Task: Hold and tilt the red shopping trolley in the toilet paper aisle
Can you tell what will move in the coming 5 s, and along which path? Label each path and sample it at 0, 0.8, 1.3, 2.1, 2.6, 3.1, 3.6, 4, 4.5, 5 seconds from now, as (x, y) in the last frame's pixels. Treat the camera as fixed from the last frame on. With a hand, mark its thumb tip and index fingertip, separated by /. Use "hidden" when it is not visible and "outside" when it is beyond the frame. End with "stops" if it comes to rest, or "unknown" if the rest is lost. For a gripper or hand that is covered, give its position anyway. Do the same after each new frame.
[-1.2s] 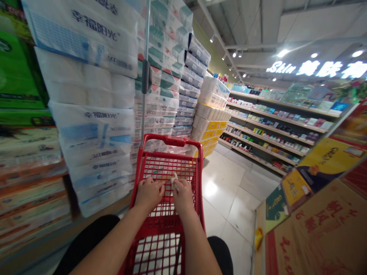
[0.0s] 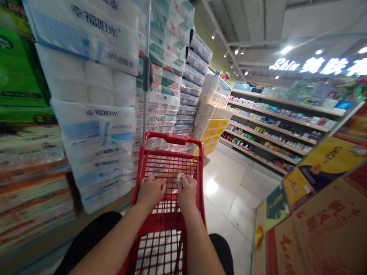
red shopping trolley: (168, 199) (166, 206) (165, 209) (166, 207) (165, 207) stops
crumpled white cloth: (180, 178) (175, 180) (177, 180) (181, 179) (172, 181) (182, 178) (176, 179) (176, 178) (181, 178) (179, 179)

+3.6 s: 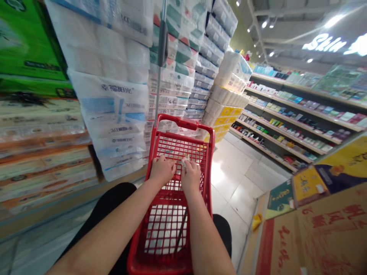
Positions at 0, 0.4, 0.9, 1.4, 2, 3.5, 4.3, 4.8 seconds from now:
red shopping trolley: (174, 185) (174, 185) (175, 185) (173, 186) (176, 181) (172, 181) (174, 174) (175, 175)
crumpled white cloth: (186, 160) (185, 160) (190, 160) (188, 161) (191, 158) (185, 159) (180, 153) (190, 153)
right hand: (187, 168)/(185, 159) (187, 169)/(182, 161) (189, 169)/(185, 161) (190, 170)/(185, 161) (189, 166)/(188, 156) (187, 164)/(184, 154) (180, 168)/(178, 153) (187, 166)/(186, 151)

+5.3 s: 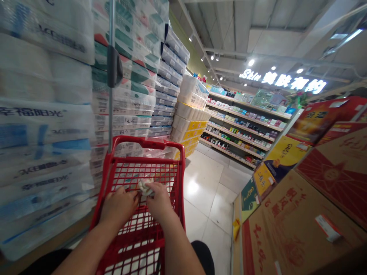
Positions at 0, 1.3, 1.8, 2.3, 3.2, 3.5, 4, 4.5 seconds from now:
red shopping trolley: (142, 212) (140, 217) (138, 224) (132, 227) (139, 225) (142, 222) (142, 219) (141, 218)
crumpled white cloth: (145, 189) (146, 195) (146, 195) (146, 195) (150, 195) (153, 190) (134, 174) (135, 176)
left hand: (140, 194)/(137, 199) (133, 199)/(133, 201) (134, 200)/(133, 203) (134, 200)/(134, 204) (147, 198)/(149, 181) (145, 192)/(152, 180) (135, 183)/(136, 170) (139, 186)/(146, 175)

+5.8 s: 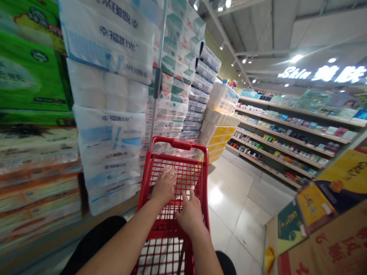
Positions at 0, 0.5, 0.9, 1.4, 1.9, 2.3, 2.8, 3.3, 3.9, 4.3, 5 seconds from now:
crumpled white cloth: (170, 170) (167, 171) (172, 172) (172, 178) (166, 173) (174, 173) (176, 175) (167, 170) (171, 174) (166, 173) (171, 176)
right hand: (178, 211)/(182, 192) (179, 211)/(182, 193) (181, 203)/(182, 194) (182, 201)/(181, 187) (178, 194)/(181, 186) (178, 191)/(182, 183) (183, 190)/(182, 184) (184, 190)/(182, 184) stops

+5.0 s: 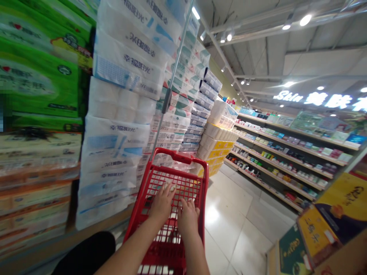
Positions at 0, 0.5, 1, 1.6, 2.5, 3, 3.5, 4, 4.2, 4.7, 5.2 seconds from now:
crumpled white cloth: (170, 189) (170, 186) (169, 188) (167, 192) (165, 189) (182, 197) (177, 195) (179, 194) (178, 194) (176, 197) (183, 196)
left hand: (167, 199)/(177, 188) (167, 199)/(177, 188) (164, 201)/(175, 188) (163, 205)/(162, 193) (154, 204)/(160, 191) (165, 205)/(164, 188) (166, 201)/(169, 193) stops
right hand: (183, 208)/(181, 199) (183, 208)/(181, 199) (181, 212)/(180, 201) (180, 212)/(180, 204) (163, 203)/(162, 188) (180, 204)/(179, 195) (174, 205)/(176, 192) (176, 206)/(176, 194) (175, 207)/(176, 195) (177, 208)/(174, 198) (179, 206)/(177, 196)

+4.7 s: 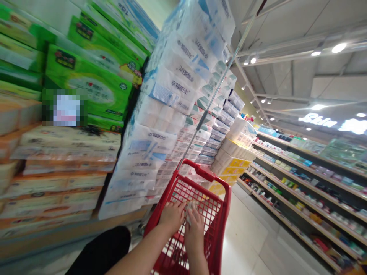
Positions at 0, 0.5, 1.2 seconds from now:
crumpled white cloth: (192, 208) (200, 208) (199, 210)

